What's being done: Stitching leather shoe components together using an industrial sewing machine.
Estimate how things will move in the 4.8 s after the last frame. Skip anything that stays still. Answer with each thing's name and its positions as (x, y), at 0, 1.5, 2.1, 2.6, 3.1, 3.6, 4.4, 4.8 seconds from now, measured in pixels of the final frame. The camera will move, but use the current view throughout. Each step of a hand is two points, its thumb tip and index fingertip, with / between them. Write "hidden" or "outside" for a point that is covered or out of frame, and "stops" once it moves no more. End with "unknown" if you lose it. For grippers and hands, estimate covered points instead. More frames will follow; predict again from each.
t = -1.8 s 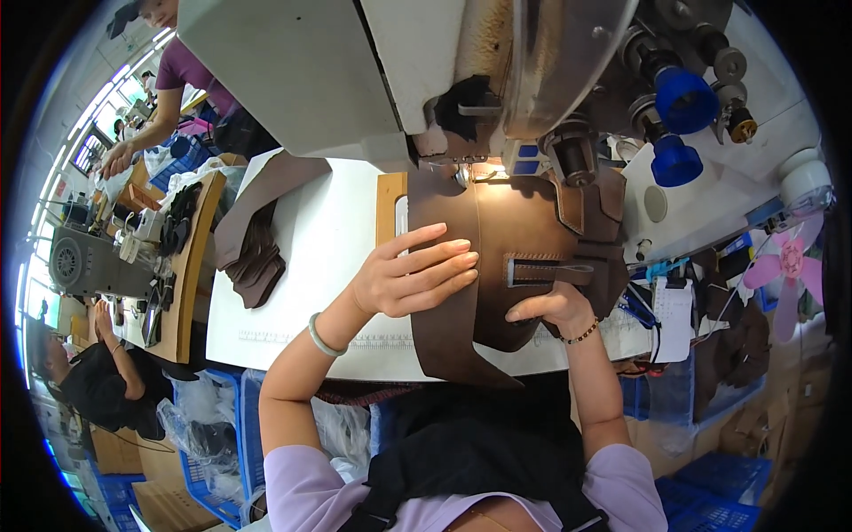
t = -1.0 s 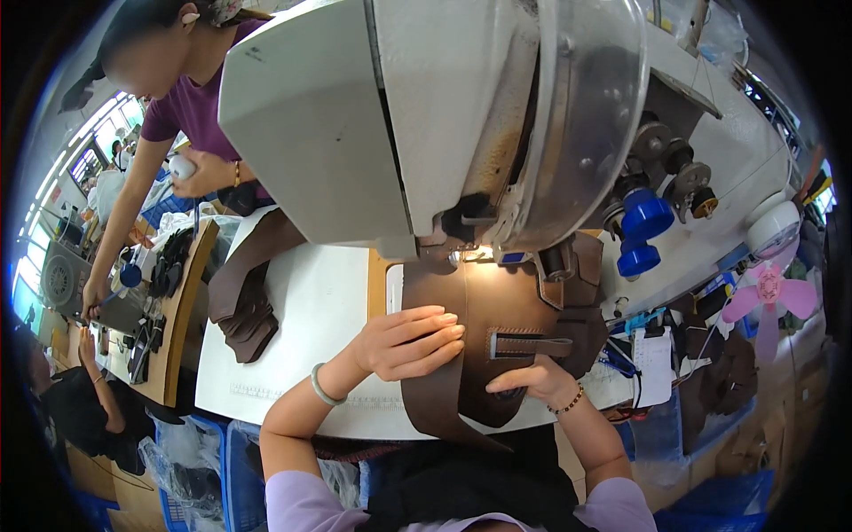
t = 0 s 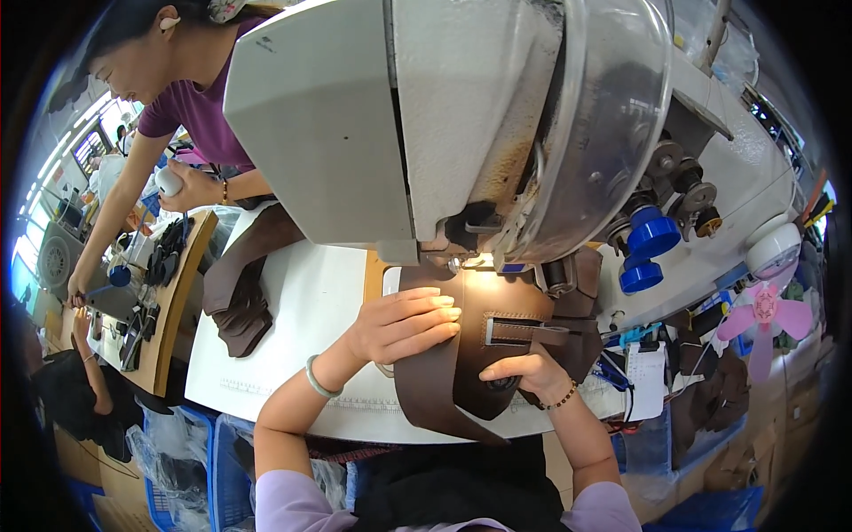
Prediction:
brown leather shoe upper with round dial: (506, 326) (499, 322) (499, 321) stops
curved brown leather strip: (426, 348) (424, 360) (427, 361) (431, 358) (433, 349) (430, 363) (439, 370) (436, 363)
left hand: (441, 328)/(454, 321) (427, 329)/(447, 318) (432, 328)/(451, 314) (435, 322)/(451, 301) (430, 329)/(448, 300) (422, 332)/(445, 303) stops
right hand: (485, 375)/(472, 348) (487, 356)/(475, 334) (494, 355)/(480, 317) (497, 346)/(485, 294) (507, 339)/(497, 286) (505, 343)/(488, 297) (509, 345)/(496, 306) (506, 340)/(504, 280)

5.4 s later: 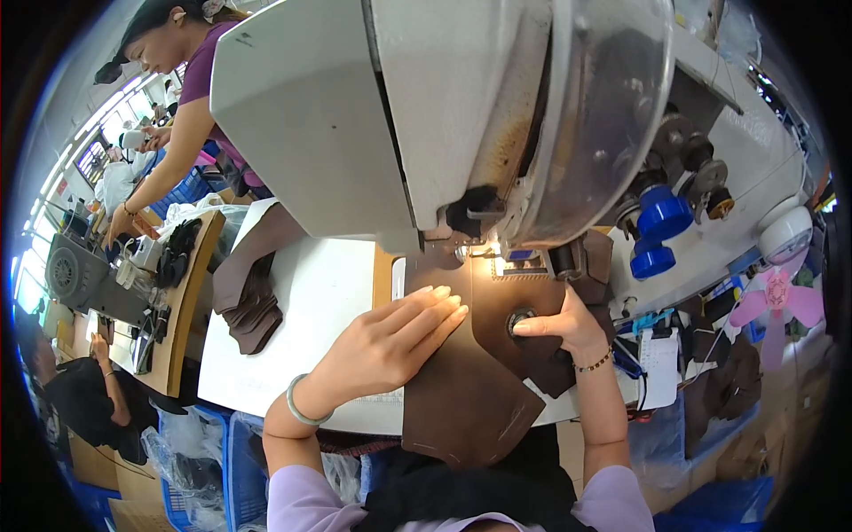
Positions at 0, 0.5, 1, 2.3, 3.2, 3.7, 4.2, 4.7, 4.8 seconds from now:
brown leather shoe upper with round dial: (509, 303) (510, 291) (505, 293) (502, 280) (511, 290) (512, 282) (523, 291) (513, 285) (514, 283)
curved brown leather strip: (453, 366) (452, 353) (456, 369) (451, 355) (476, 362) (475, 347) (477, 339) stops
left hand: (426, 339)/(458, 304) (428, 328)/(458, 292) (432, 338)/(450, 309) (442, 330)/(452, 294) (432, 351)/(467, 319) (432, 337)/(468, 301) (438, 325)/(465, 292) (440, 333)/(467, 291) (436, 335)/(465, 297)
right hand: (517, 328)/(507, 284) (521, 319)/(513, 269) (520, 329)/(504, 283) (523, 315)/(513, 267) (530, 310)/(526, 265) (535, 298)/(523, 262) (540, 268)/(532, 238) (533, 269)/(528, 243) (530, 275)/(522, 243)

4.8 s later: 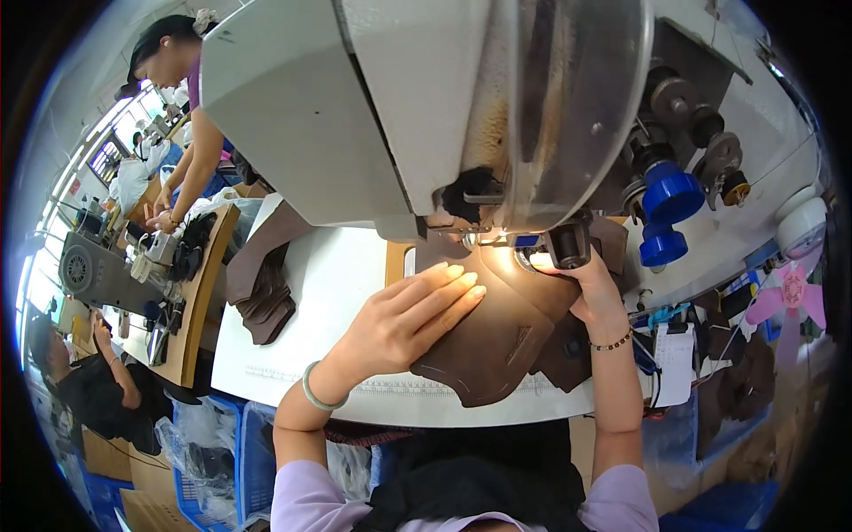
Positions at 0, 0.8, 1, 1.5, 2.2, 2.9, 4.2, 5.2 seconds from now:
brown leather shoe upper with round dial: (526, 273) (535, 276) (534, 277) (527, 285) (513, 293) (510, 288) (507, 276) (502, 268)
curved brown leather strip: (479, 330) (477, 323) (473, 320) (456, 317) (441, 296) (429, 279) (429, 281) (426, 270)
left hand: (445, 325)/(474, 286) (443, 322)/(478, 281) (440, 323)/(477, 282) (423, 310)/(464, 274) (366, 321)/(408, 281) (448, 335)/(473, 299) (475, 328)/(483, 319) (458, 307)/(472, 301)
right hand: (542, 265)/(534, 233) (543, 263)/(547, 222) (545, 262)/(553, 224) (543, 273)/(536, 245) (522, 280)/(523, 265) (524, 316)/(520, 309) (522, 313)/(512, 308) (510, 302)/(501, 296)

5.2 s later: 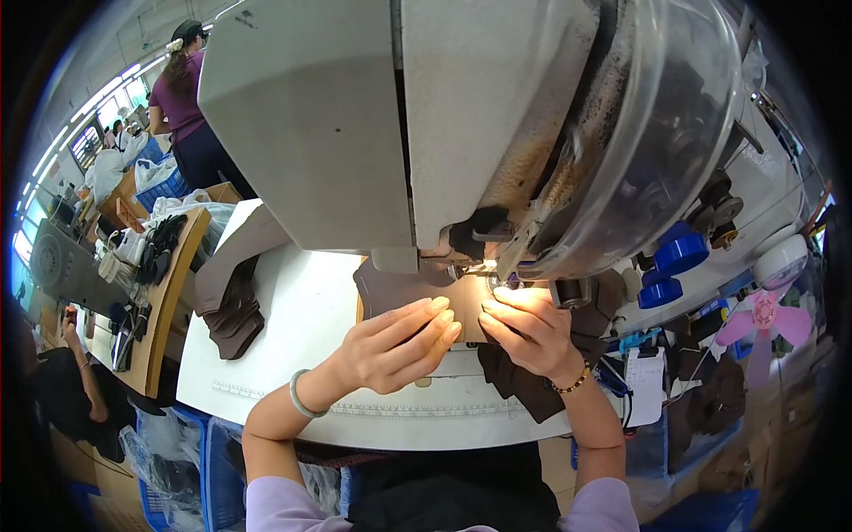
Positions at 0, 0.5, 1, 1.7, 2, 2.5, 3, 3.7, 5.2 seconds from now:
brown leather shoe upper with round dial: (482, 295) (473, 299) (498, 298) (499, 300) (495, 293) (490, 285) (487, 278) (486, 271) (484, 262)
curved brown leather strip: (406, 295) (398, 293) (394, 283) (393, 288) (393, 284) (385, 282) (381, 275) (377, 271) (382, 264)
left hand: (437, 333)/(452, 328) (437, 327)/(451, 321) (437, 311)/(449, 307) (440, 315)/(450, 313) (437, 315)/(448, 306) (444, 305)/(452, 297) (444, 301)/(448, 293) (442, 296)/(443, 282) (429, 291)/(435, 281)
right hand: (488, 329)/(480, 324) (489, 322)/(480, 317) (549, 284)/(522, 303) (529, 269)/(527, 262) (535, 253)/(527, 262) (534, 261)/(519, 255) (535, 240)/(519, 234) (530, 240)/(511, 237) (526, 241)/(518, 236)

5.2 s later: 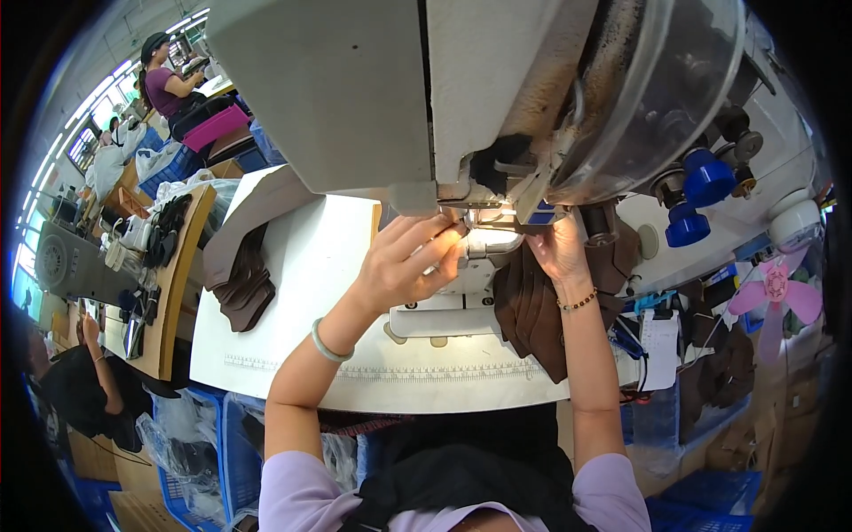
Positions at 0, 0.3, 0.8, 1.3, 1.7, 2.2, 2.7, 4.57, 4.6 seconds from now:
brown leather shoe upper with round dial: (498, 217) (492, 210) (376, 265) (453, 309) (288, 320) (293, 250) (274, 416) (312, 457) (312, 457)
curved brown leather strip: (394, 219) (411, 221) (376, 341) (451, 383) (329, 401) (314, 341) (335, 419) (305, 487) (305, 487)
left hand: (444, 246)/(450, 235) (396, 166)/(389, 149) (371, 349)/(373, 320) (350, 364)/(374, 342) (262, 441)/(261, 405) (254, 360)/(258, 328) (227, 355)/(226, 363) (238, 433)/(235, 444) (223, 417)/(221, 427)
right hand: (541, 196)/(532, 190) (538, 190)/(528, 192) (466, 374)/(457, 354) (577, 344)/(559, 323) (403, 425)/(353, 394) (337, 308)/(313, 291) (329, 426)/(323, 424) (388, 358)/(374, 354) (390, 358)/(377, 354)

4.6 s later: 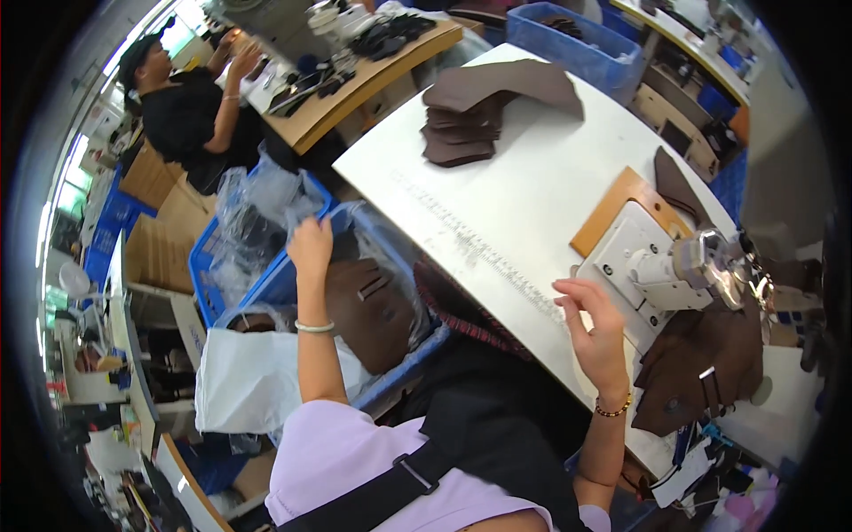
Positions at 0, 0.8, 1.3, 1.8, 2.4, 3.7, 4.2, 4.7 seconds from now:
curved brown leather strip: (506, 77) (523, 75) (553, 223) (535, 217) (535, 171) (593, 229) (617, 254) (652, 256)
brown leather shoe upper with round dial: (703, 367) (703, 367) (686, 362) (716, 365) outside (621, 308) (639, 324) (652, 324)
left hand: (329, 219)/(317, 226) (515, 93)/(524, 67) (562, 250)/(588, 217) (607, 213)/(596, 176) (596, 108)/(588, 121) (623, 252)/(601, 219) (649, 279)/(627, 234) (662, 304)/(706, 280)
right hand: (569, 298)/(562, 285) (707, 381)/(708, 367) (731, 304)/(754, 290) (751, 322)/(785, 319) unknown

